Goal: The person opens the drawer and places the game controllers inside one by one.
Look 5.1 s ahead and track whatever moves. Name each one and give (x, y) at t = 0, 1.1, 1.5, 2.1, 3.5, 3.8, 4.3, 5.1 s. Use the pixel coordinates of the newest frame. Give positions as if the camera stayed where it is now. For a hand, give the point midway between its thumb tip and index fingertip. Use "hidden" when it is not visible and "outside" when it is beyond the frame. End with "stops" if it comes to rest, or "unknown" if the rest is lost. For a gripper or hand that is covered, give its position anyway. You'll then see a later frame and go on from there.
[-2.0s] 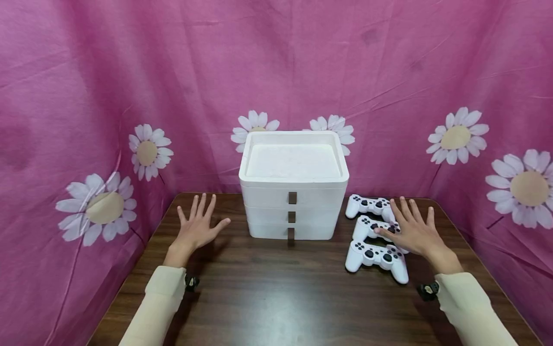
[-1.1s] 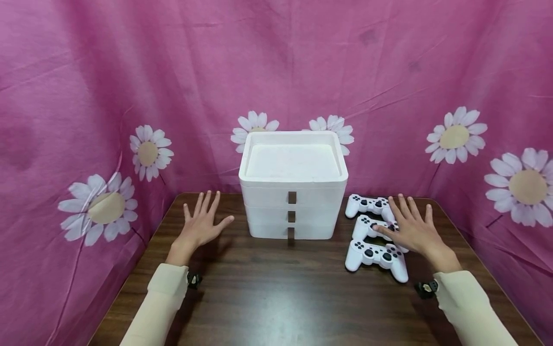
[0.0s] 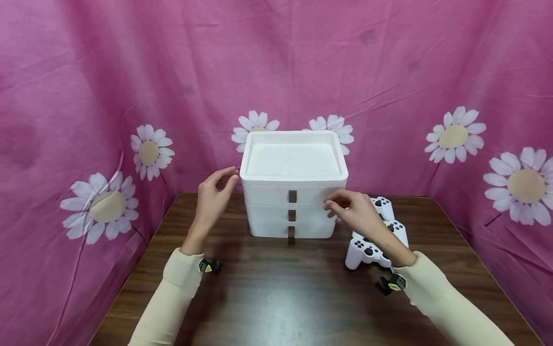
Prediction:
white plastic drawer with brown tab: (292, 196) (292, 196) (292, 196) (292, 196) (295, 216) (295, 220) (295, 223) (294, 225)
left hand: (240, 172) (255, 169) stops
right hand: (333, 204) (302, 202) (296, 198) (294, 200) (297, 238) (297, 244) (296, 250) (309, 248)

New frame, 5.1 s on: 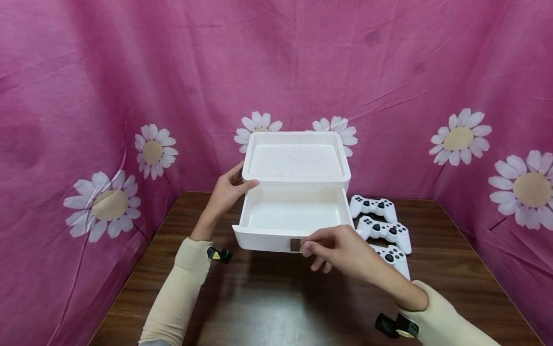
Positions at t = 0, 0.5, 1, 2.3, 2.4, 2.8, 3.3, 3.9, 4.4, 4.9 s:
white game controller: (385, 230) (385, 230) (385, 230) (383, 229) (383, 229) (383, 229) (387, 227) (395, 214) (403, 204) (405, 190)
right hand: (310, 249) (367, 195) (386, 198) (388, 233) (388, 234) (387, 233) (390, 231) (398, 215) (404, 205) (405, 192)

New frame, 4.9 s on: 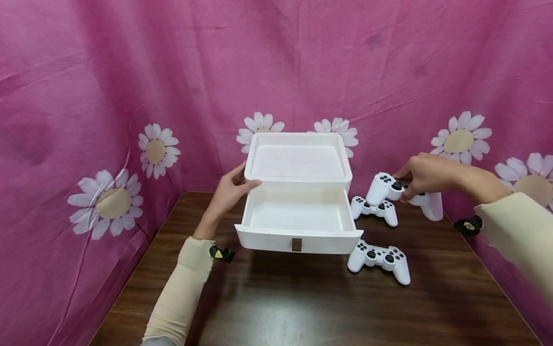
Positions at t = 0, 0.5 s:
white game controller: (406, 190) (395, 177)
right hand: (406, 193) (395, 181)

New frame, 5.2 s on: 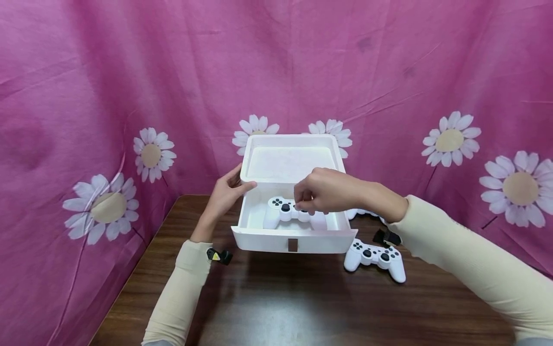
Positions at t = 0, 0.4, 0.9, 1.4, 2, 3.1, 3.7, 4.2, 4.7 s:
white plastic drawer with brown tab: (293, 230) (293, 230) (293, 230) (293, 230) (293, 230) (294, 230) (294, 230) (293, 226) (293, 212)
right hand: (305, 213) (306, 231) (299, 251) (303, 253) (300, 255) (299, 256) (290, 248) (290, 242) (291, 222)

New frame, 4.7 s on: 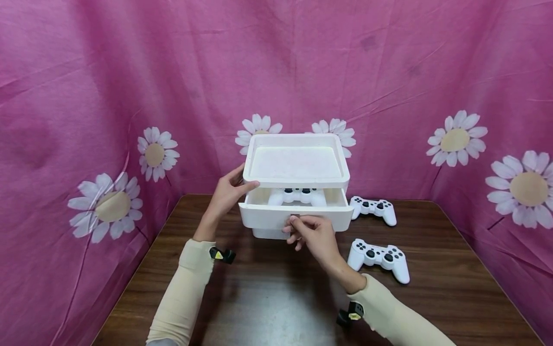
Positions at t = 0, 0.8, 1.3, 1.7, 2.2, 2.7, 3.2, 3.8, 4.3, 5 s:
white plastic drawer with brown tab: (296, 211) (295, 197) stops
white plastic drawer with brown tab: hidden (291, 218) (291, 218) (291, 218) (291, 218) (291, 218) (294, 217) (294, 219) (295, 223) (296, 234)
right hand: (293, 222) (294, 200) (294, 198) (295, 201) (309, 219) (300, 224) (296, 219) (297, 220) (296, 230) (296, 252)

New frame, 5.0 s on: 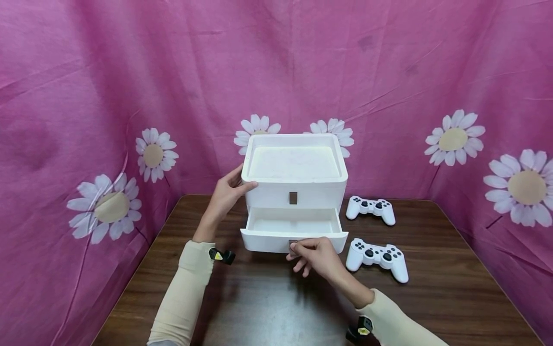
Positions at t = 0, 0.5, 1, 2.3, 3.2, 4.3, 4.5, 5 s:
right hand: (295, 251) (295, 266) (294, 271) (360, 232) (384, 220) (379, 258) stops

